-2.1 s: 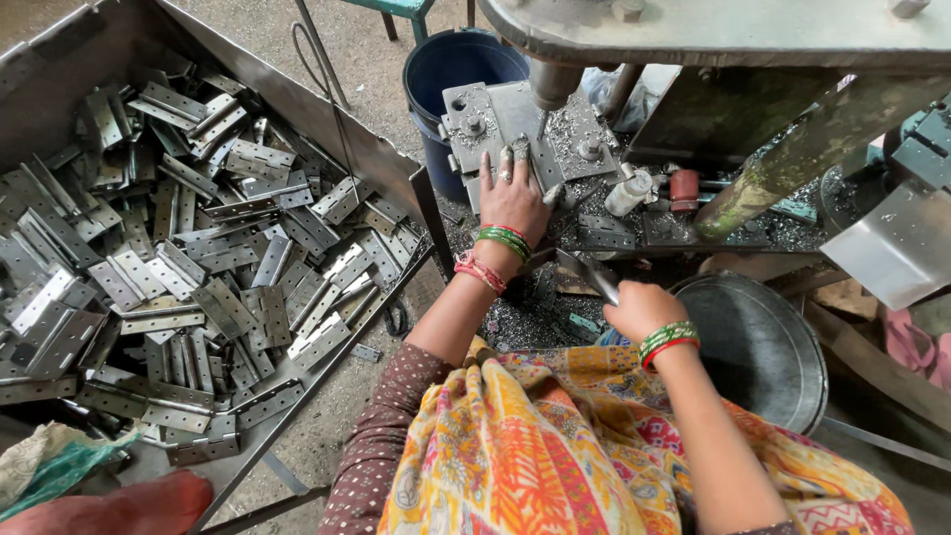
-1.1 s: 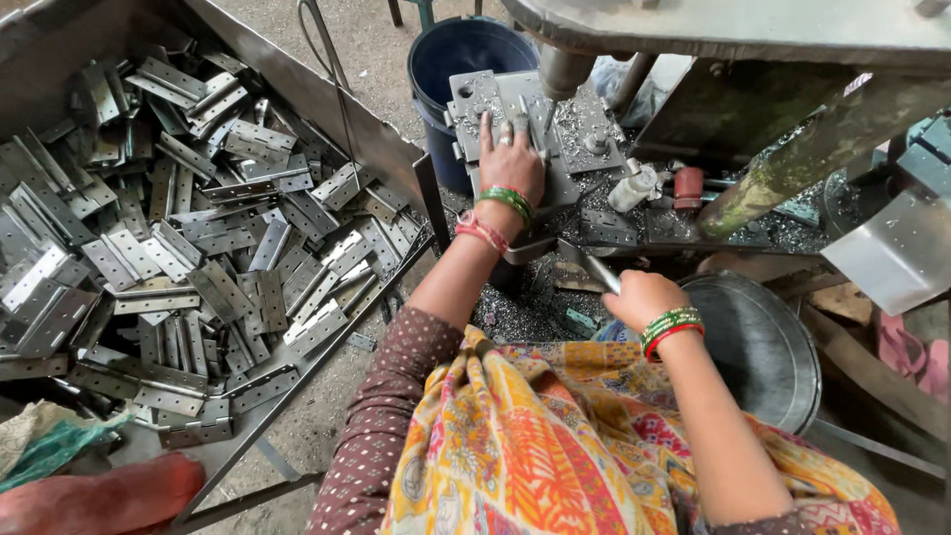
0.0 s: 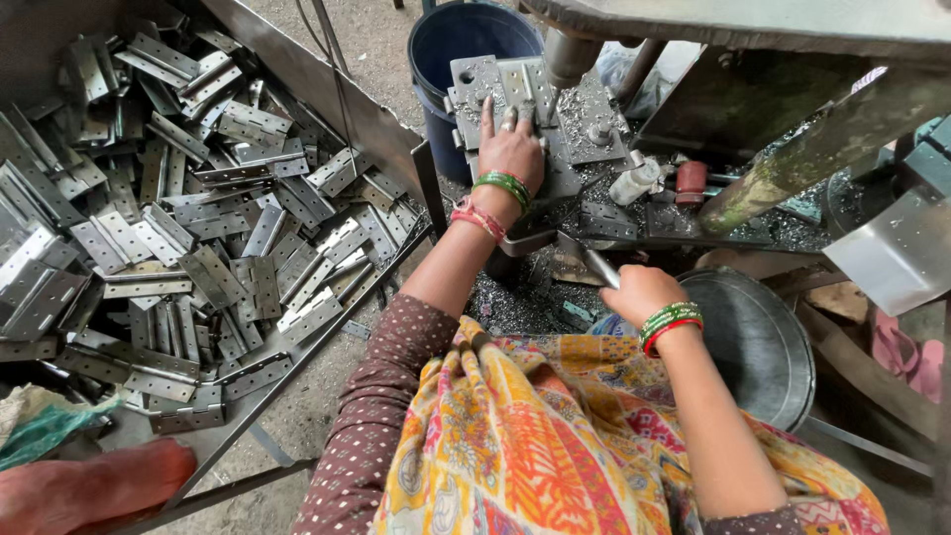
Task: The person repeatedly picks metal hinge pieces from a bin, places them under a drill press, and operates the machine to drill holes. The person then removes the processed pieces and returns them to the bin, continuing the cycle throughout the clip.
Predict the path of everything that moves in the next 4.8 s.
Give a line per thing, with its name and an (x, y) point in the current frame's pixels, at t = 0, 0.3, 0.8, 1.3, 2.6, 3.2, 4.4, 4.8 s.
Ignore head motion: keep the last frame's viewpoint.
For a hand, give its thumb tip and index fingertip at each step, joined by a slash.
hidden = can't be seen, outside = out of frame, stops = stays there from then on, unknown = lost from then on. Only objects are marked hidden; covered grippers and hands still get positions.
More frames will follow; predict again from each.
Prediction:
drill press lever handle: (593, 260) (587, 275) (596, 263) (600, 263) (596, 270) (594, 272) (590, 283) (601, 276)
perforated steel hinge: (212, 276) (212, 276) (212, 276) (208, 289) (542, 149) (539, 127) (529, 97) (564, 201)
left hand: (541, 146)/(526, 150) (532, 148)/(535, 152) (287, 278)/(270, 258) (236, 282)/(210, 281) (547, 180)/(534, 156) (550, 157)/(534, 137) (532, 150)/(527, 151) (562, 232)/(560, 208)
right hand: (606, 298)/(621, 299) (592, 314)/(617, 320) (614, 302)/(641, 307) (616, 299)/(643, 303) (611, 305)/(626, 303) (602, 309)/(621, 315) (593, 322)/(614, 327) (617, 304)/(634, 304)

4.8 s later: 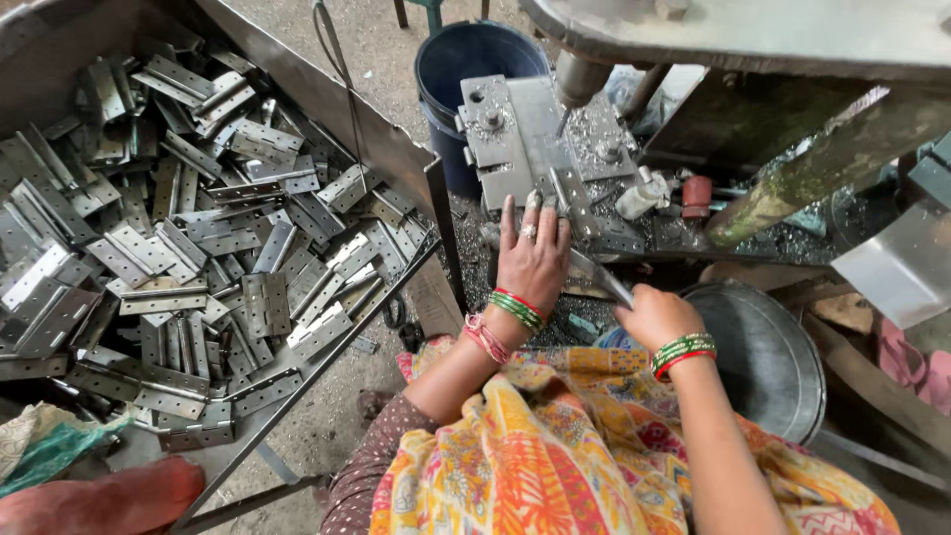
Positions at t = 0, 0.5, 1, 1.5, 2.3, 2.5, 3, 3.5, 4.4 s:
perforated steel hinge: (565, 205) (533, 164) (549, 171) (543, 166) (545, 143) (541, 138) (533, 115) (529, 99) (530, 98)
perforated steel hinge: (266, 305) (266, 305) (266, 305) (266, 305) (266, 305) (266, 305) (266, 305) (266, 305) (288, 293)
left hand: (563, 236)/(561, 212) (555, 206)/(553, 175) (571, 205)/(541, 188) (555, 192)/(536, 168) (550, 171)/(535, 157) (555, 170)/(536, 160) (547, 168)/(533, 170) (560, 158)/(553, 162) (310, 283)/(305, 275)
right hand: (619, 308)/(637, 308) (616, 308)/(633, 308) (612, 305)/(628, 304) (605, 312)/(619, 314) (602, 321)/(615, 322) (601, 315)/(618, 319) (599, 317)/(617, 321) (611, 313)/(644, 319) (621, 304)/(642, 313)

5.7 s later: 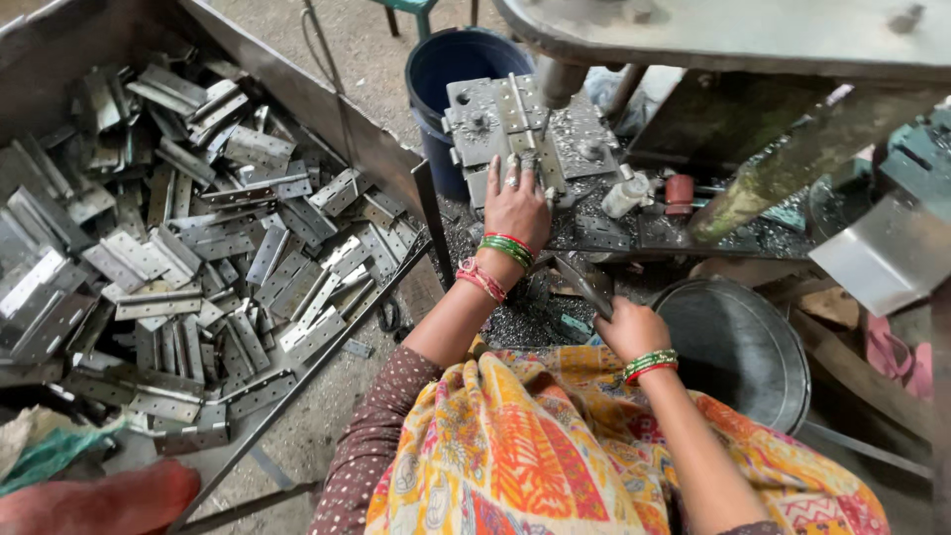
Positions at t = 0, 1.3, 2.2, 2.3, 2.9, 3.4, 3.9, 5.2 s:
perforated steel hinge: (533, 159) (524, 147) (518, 113) (515, 125) (537, 171) (532, 187) (537, 171) (518, 141)
left hand: (541, 204)/(529, 188) (528, 177)/(521, 174) (533, 158)/(523, 160) (538, 169)/(526, 170) (560, 202)/(561, 196) (542, 222)/(520, 192) (536, 210)/(525, 185) (533, 185)/(517, 183)

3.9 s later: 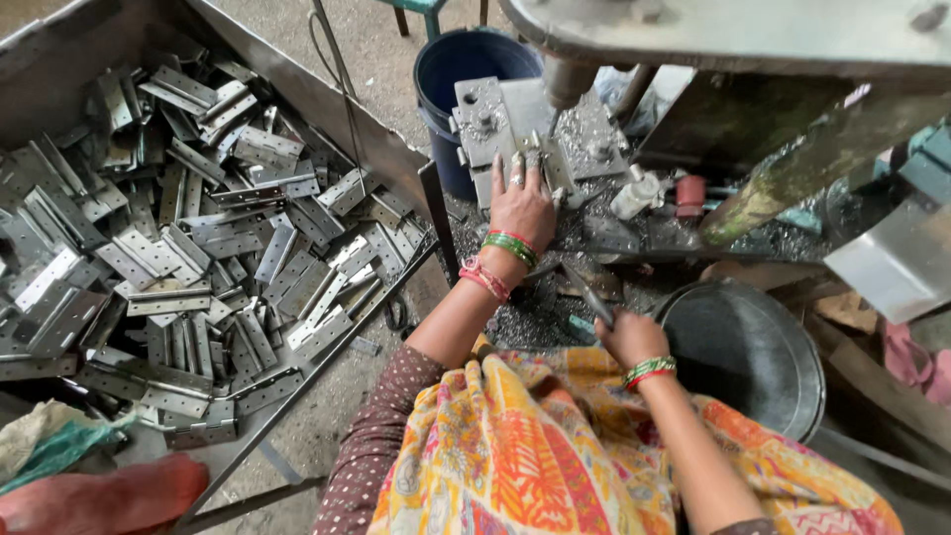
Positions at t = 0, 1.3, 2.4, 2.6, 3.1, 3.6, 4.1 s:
drill press lever handle: (588, 294) (592, 277) (606, 274) (609, 271) (609, 271) (605, 286) (595, 279)
perforated steel hinge: (544, 168) (525, 138) (527, 122) stops
perforated steel hinge: (275, 254) (275, 254) (275, 254) (275, 254) (285, 268) (515, 183) (540, 180)
left hand: (544, 207)/(533, 182) (540, 182)/(525, 180) (432, 246)/(425, 231) (295, 290)/(268, 266) (302, 292)/(296, 285) (532, 224)/(538, 198) (566, 207)/(538, 181)
right hand: (593, 328)/(611, 332) (606, 310)/(621, 310) (617, 310)/(644, 312) (623, 306)/(655, 309) (620, 306)/(649, 306) (622, 316)/(640, 318) (619, 312)/(635, 316)

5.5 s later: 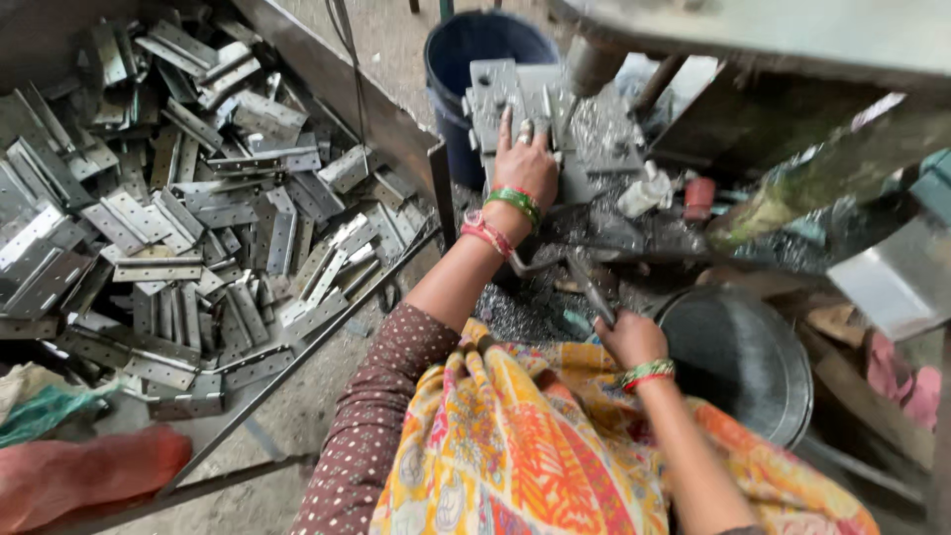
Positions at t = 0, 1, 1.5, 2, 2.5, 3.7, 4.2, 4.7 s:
drill press lever handle: (591, 290) (606, 281) (599, 278) (591, 267) (591, 276) (588, 284) (597, 278) (609, 272)
perforated steel hinge: (545, 114) (572, 211) (543, 165) (545, 156) (549, 147) (536, 118) (545, 100) (544, 104)
left hand: (547, 159)/(535, 154) (569, 243)/(567, 229) (553, 189)/(545, 157) (566, 188)/(539, 167) (556, 178)/(538, 161) (546, 166)/(533, 159) (559, 150)/(541, 152) (377, 236)/(370, 216)
right hand: (594, 328)/(611, 336) (616, 315)/(631, 316) (617, 311)/(629, 311) (609, 303)/(622, 304) (609, 313)/(620, 315) (598, 316)/(614, 317) (606, 315)/(621, 320) (620, 313)/(648, 318)

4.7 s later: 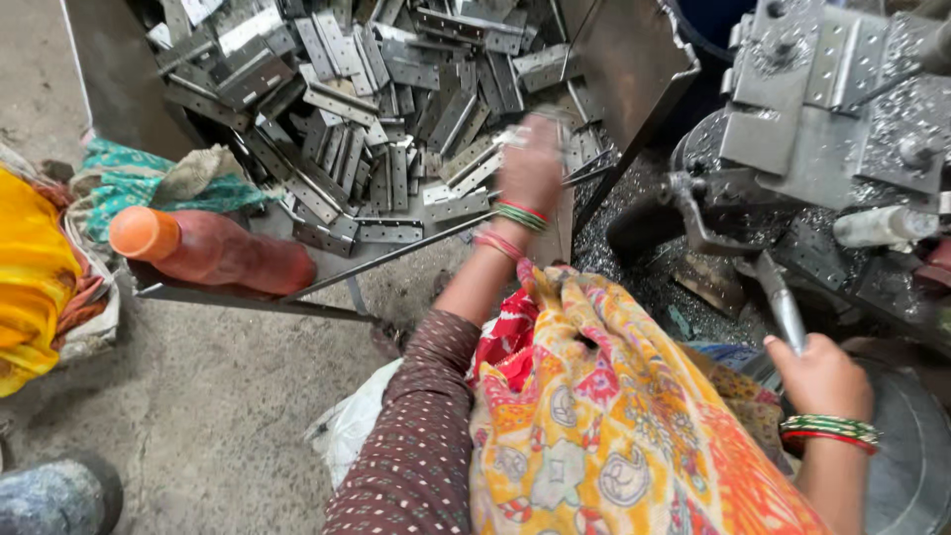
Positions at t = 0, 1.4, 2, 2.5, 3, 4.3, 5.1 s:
drill press lever handle: (779, 297) (788, 300) (781, 304) (781, 286) (745, 300) (747, 302) (775, 305)
perforated steel hinge: (458, 123) (472, 88) (833, 154) (852, 141) (832, 143) (860, 64) (885, 226)
left hand: (554, 151)/(556, 128) (470, 126)/(476, 112) (772, 194)/(785, 144) (803, 187)/(789, 163) (796, 183)/(776, 164) (800, 124)/(784, 124) (819, 237)/(823, 231)
right hand: (769, 345)/(797, 366) (785, 344)/(810, 363) (783, 349)/(797, 357) (791, 332)/(799, 339) (743, 341)/(758, 347) (746, 340)/(760, 348) (775, 338)/(792, 349)

